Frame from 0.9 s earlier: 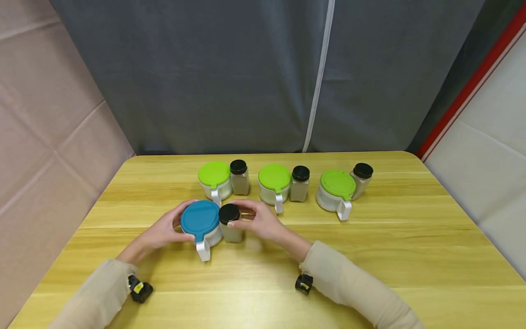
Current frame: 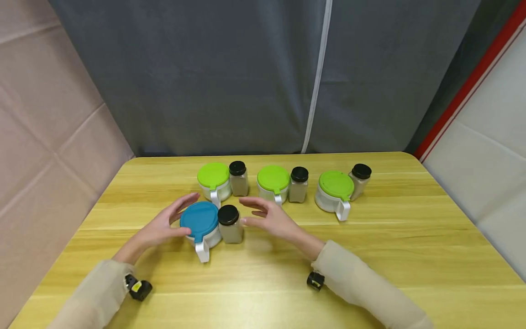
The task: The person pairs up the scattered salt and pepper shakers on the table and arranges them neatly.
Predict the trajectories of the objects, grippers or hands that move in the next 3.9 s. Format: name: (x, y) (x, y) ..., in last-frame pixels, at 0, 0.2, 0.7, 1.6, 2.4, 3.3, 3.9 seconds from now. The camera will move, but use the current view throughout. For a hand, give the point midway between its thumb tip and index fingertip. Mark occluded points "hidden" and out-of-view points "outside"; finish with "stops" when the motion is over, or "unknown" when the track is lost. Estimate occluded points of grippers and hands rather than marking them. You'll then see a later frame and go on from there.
left hand: (192, 211) (186, 197) (201, 192) (264, 230) (301, 228) (319, 203) (325, 191)
right hand: (240, 210) (258, 208) (295, 207) (344, 212) (379, 202) (383, 179) (373, 173)

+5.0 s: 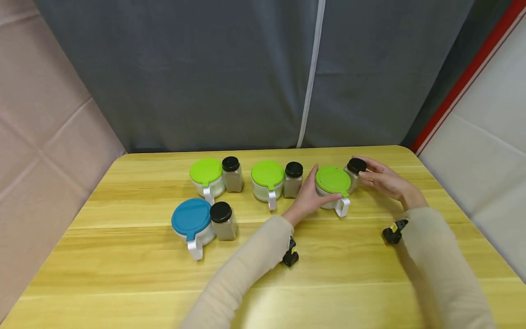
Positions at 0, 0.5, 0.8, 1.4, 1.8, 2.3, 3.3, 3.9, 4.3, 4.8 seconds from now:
white seasoning pot with green lid: (332, 186) (337, 191) (340, 198) (337, 213) (329, 225) (313, 235) (287, 240) (277, 236) (277, 232) (277, 229)
glass shaker with black cap: (353, 174) (354, 174) (354, 173) (359, 178) (358, 188) (358, 196) (336, 218) (316, 226) (310, 226) (309, 223)
left hand: (330, 179) (336, 186) (341, 192) (337, 207) (329, 218) (313, 228) (284, 233) (273, 230) (272, 227) (272, 224)
right hand: (359, 166) (358, 167) (357, 165) (363, 168) (364, 175) (364, 184) (342, 209) (318, 218) (311, 218) (309, 216)

